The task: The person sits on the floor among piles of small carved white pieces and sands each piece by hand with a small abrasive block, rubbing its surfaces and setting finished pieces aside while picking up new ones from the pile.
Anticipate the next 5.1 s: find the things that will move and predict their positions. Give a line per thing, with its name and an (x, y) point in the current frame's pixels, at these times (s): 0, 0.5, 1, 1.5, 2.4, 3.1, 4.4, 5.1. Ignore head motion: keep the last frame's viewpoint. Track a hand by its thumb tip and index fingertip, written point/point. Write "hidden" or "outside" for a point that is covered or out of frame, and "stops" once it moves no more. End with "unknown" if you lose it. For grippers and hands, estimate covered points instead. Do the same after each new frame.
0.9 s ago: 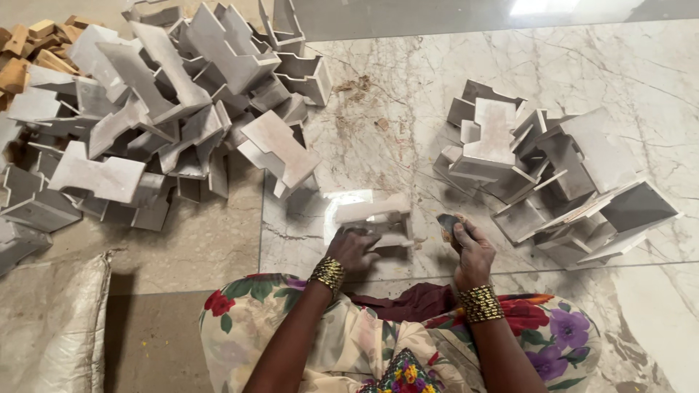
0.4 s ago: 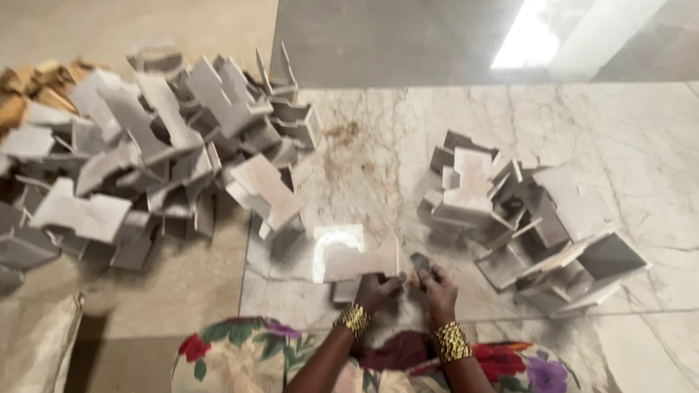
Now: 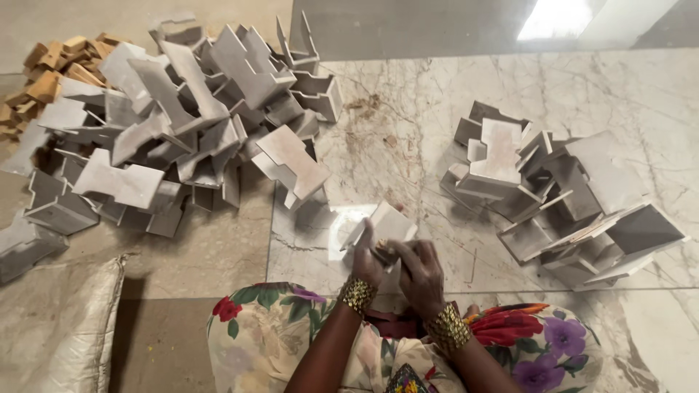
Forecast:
white carved piece: (382, 229) (376, 242) (374, 226) (367, 226) (400, 221) (399, 231) (400, 227) (394, 224)
small dark abrasive pad: (384, 248) (395, 237) (431, 225) (369, 257) (381, 211) (392, 214) (383, 258) (406, 235)
left hand: (361, 223)/(399, 214) (343, 227)/(394, 217) (404, 260)/(395, 241) (378, 253)/(363, 232) (402, 262)/(385, 233) (406, 267)/(402, 260) (399, 255)/(399, 254) (401, 262)/(395, 252)
right hand: (407, 244)/(398, 232) (402, 241)/(394, 236) (433, 234)/(433, 228) (386, 278)/(370, 258) (380, 218)/(377, 205) (390, 220)/(386, 209) (401, 276)/(382, 257) (406, 237)/(405, 228)

